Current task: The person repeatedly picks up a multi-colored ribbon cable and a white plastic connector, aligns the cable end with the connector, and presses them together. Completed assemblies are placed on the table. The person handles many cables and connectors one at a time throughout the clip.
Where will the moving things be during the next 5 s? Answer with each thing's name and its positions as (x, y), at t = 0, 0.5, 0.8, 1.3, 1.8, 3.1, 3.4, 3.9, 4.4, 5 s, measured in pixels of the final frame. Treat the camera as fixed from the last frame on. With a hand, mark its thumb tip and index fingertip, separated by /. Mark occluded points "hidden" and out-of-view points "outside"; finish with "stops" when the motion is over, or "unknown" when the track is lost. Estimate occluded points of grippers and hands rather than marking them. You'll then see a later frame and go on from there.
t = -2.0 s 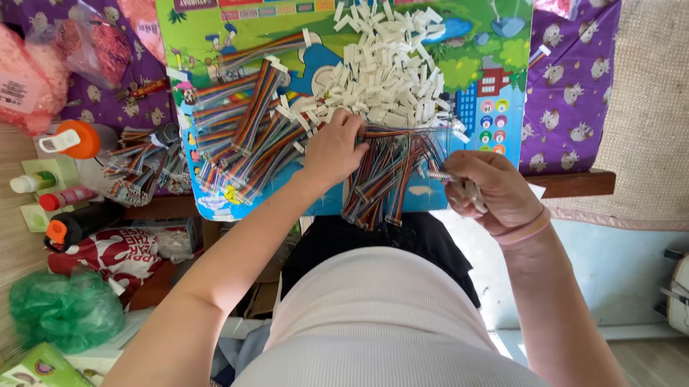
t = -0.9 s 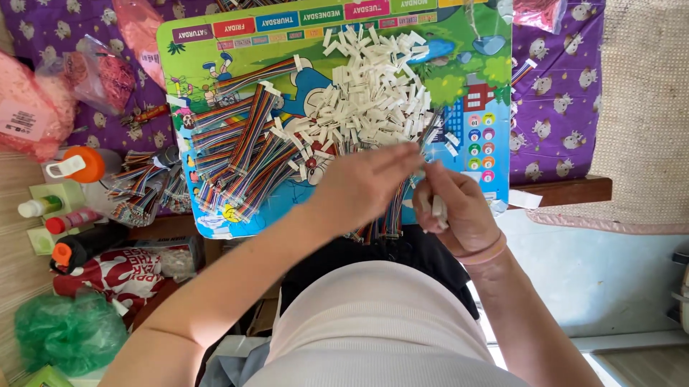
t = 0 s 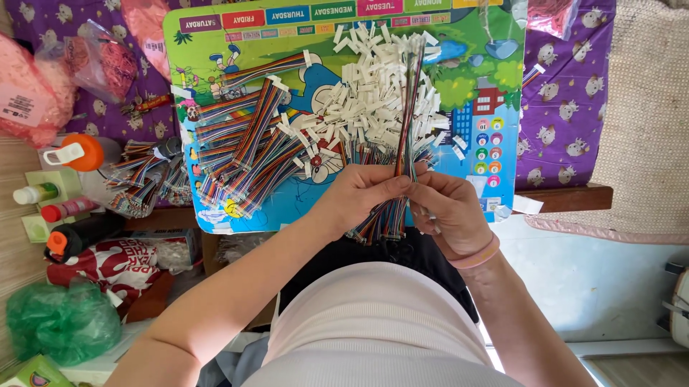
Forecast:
multi-colored ribbon cable: (407, 118) (381, 130) (382, 131) (375, 155) (372, 212) (368, 212) (370, 210) (368, 211) (367, 214) (361, 216)
handful of white plastic connectors: hidden hidden hidden hidden hidden (431, 191) (436, 192) (435, 195) (422, 196) (415, 195)
left hand: (407, 178)/(418, 168) (402, 161)/(411, 158) (401, 154)/(409, 151) (363, 92)/(377, 95) (407, 178)/(410, 185) (410, 184)/(406, 188) (410, 179)/(408, 182) (404, 180)/(407, 180) (406, 188)/(402, 190) (403, 188)/(401, 187)
right hand: (408, 187)/(407, 199) (401, 190)/(399, 197) (395, 194)/(392, 199) (396, 208)/(391, 211) (407, 157)/(403, 156) (414, 154)/(405, 159) (419, 152)/(416, 173) (420, 157)/(410, 168) (410, 150)/(404, 166) (403, 156)/(399, 166)

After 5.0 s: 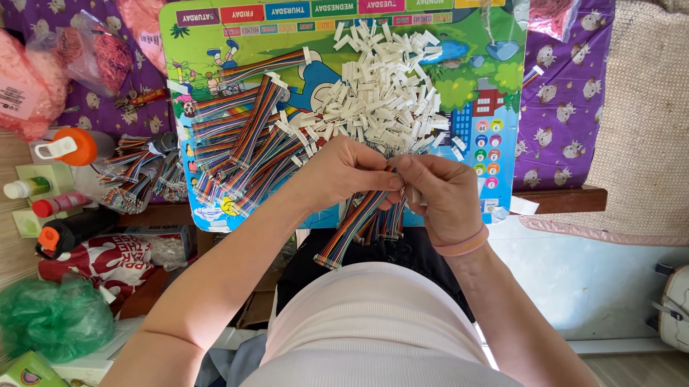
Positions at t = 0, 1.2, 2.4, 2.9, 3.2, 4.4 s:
multi-colored ribbon cable: (358, 215) (360, 204) (340, 201) (339, 201) (339, 201) (342, 206)
white plastic connector: hidden (404, 172) (406, 194) stops
handful of white plastic connectors: (413, 196) (424, 188) hidden (442, 213) (440, 213) (437, 196)
left hand: (402, 188)/(400, 187) (395, 184)/(402, 187) (394, 207)/(389, 213) (392, 204)/(392, 210) stops
right hand: (402, 155)/(398, 166) (415, 160)/(407, 148) (417, 202)/(406, 186) (412, 200)/(404, 192) (411, 197)/(404, 191) (406, 200)/(407, 196)

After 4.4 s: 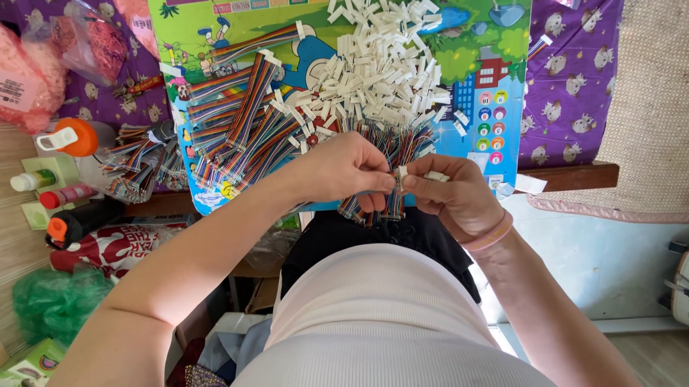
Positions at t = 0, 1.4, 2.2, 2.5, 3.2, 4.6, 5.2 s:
multi-colored ribbon cable: (339, 191) (338, 185) (328, 172) (329, 178) (228, 98) stops
multi-colored ribbon cable: hidden hidden hidden hidden hidden (360, 110) (437, 162)
white plastic connector: (403, 176) (396, 166) (392, 159) (391, 156) (275, 87) stops
handful of white plastic connectors: (436, 177) (428, 177) (423, 171) (422, 171) (426, 191) hidden hidden
small bunch of ribbon cables: hidden hidden hidden hidden (396, 180) (441, 154) (444, 142)
left hand: (386, 184)/(392, 196) (378, 168)/(384, 186) (374, 166)/(369, 181) (381, 167)/(373, 176) (367, 189)/(358, 183) (341, 107)/(347, 110) (366, 165)/(361, 167)
right hand: (403, 183)/(405, 178) (396, 172)/(397, 168) (389, 164)/(392, 160) (390, 163)/(391, 161) (413, 163)/(404, 162) (455, 141)/(469, 142) (469, 199)/(455, 210)

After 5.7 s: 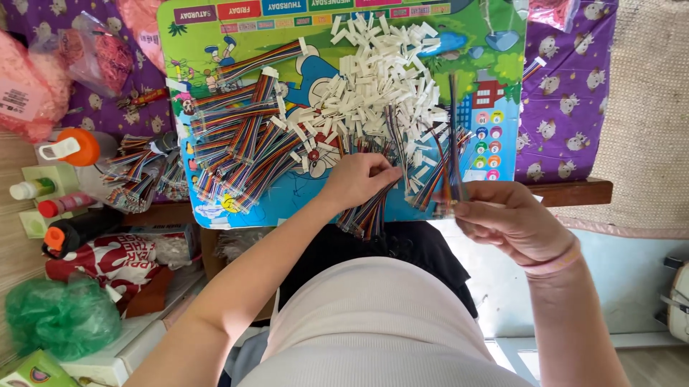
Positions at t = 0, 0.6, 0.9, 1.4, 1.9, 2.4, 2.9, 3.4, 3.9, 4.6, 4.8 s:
multi-colored ribbon cable: (453, 145) (444, 133) (417, 131) (400, 146) (383, 173) (380, 201) (381, 204) (381, 203) (383, 203) (378, 210) (375, 211)
handful of white plastic connectors: hidden hidden hidden hidden hidden hidden (448, 171) (448, 172) (431, 181) stops
left hand: (400, 170)/(390, 179) (419, 164)/(430, 146) (420, 176)/(432, 173) (417, 168)/(419, 171) (404, 127)/(407, 143) (414, 175)/(410, 187) (413, 176)/(411, 186) (411, 169)/(408, 183) (415, 170)/(413, 184) (410, 183)/(410, 188) (410, 185)/(408, 190)
right hand: (458, 208)/(441, 212) (437, 196)/(445, 211) (415, 201)/(424, 214) (404, 210)/(410, 221) (411, 188)/(410, 204) (419, 159)/(410, 153) (411, 164)/(412, 158) (416, 161)/(415, 155) (427, 156)/(414, 149) (418, 149)/(411, 160) (409, 146)/(398, 155)

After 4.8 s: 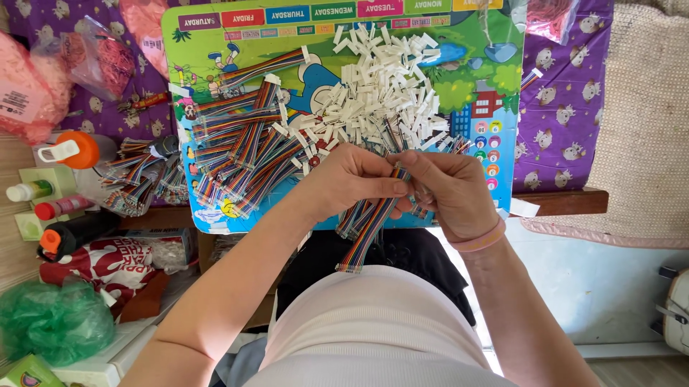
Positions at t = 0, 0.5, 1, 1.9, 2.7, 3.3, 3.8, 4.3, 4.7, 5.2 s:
multi-colored ribbon cable: (374, 216) (365, 205) (351, 209) (340, 213) stops
white plastic connector: hidden hidden (400, 175) (403, 194) (402, 197) (402, 196) (400, 200) (399, 198) stops
handful of white plastic connectors: (428, 191) (427, 193) (426, 194) (429, 212) (433, 214) (433, 215) (429, 219) (432, 219) (430, 203) (427, 201)
left hand: (409, 191)/(407, 196) (405, 177)/(404, 182) (391, 194)/(396, 196) (392, 210)/(394, 212) (388, 211)/(390, 214) (387, 208)/(389, 212) (386, 211)/(387, 215) (385, 211)/(385, 214) (386, 208)/(387, 218) (376, 206)/(380, 222)
right hand: (408, 153)/(397, 162) (415, 151)/(408, 162) (409, 176)/(400, 157) (411, 196)/(400, 190) (410, 198)/(398, 186) (414, 199)/(401, 188) (410, 203)/(399, 191) (407, 201)/(398, 194) (398, 203)/(395, 195) (394, 203)/(393, 192)

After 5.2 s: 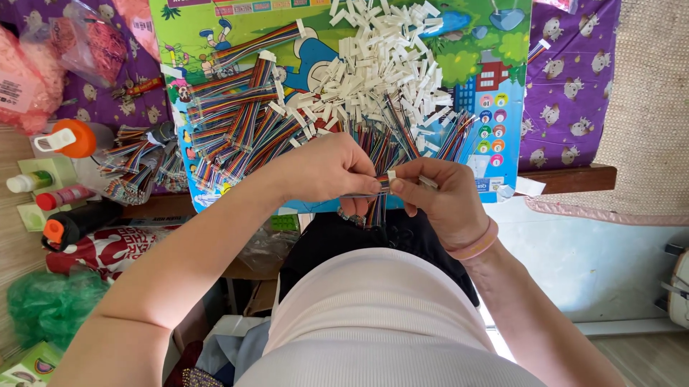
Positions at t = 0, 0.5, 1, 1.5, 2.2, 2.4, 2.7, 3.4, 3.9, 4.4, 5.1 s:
multi-colored ribbon cable: (332, 191) (335, 179) (333, 158) (334, 157) (248, 109) stops
multi-colored ribbon cable: (399, 129) (399, 129) (399, 129) (399, 129) (399, 134) (405, 133) (386, 128) (374, 134) (375, 150) (376, 184) (371, 208)
white plastic connector: (392, 180) (398, 168) (404, 160) (400, 165) (293, 98) stops
handful of white plastic connectors: (427, 183) (423, 197) (427, 190) (421, 194) (418, 171) (421, 181) (428, 204) hidden hidden hidden (446, 148)
left hand: (374, 188)/(378, 205) (383, 164)/(381, 175) (388, 179)/(376, 179) (385, 173)/(369, 176) (337, 144)/(337, 131) (381, 161)/(387, 154) (405, 153)/(397, 163) (384, 122)/(391, 125) (379, 103)/(390, 112) (408, 155)/(408, 166) (414, 196)/(406, 209)
right hand: (393, 185)/(392, 175) (399, 172)/(395, 167) (408, 165)/(402, 161) (403, 168)/(398, 166) (411, 173)/(418, 170) (420, 167)/(415, 171) (416, 164)/(406, 187) (394, 187)/(392, 196) (395, 204)/(397, 216) (405, 137)/(400, 132) (410, 168)/(404, 161)

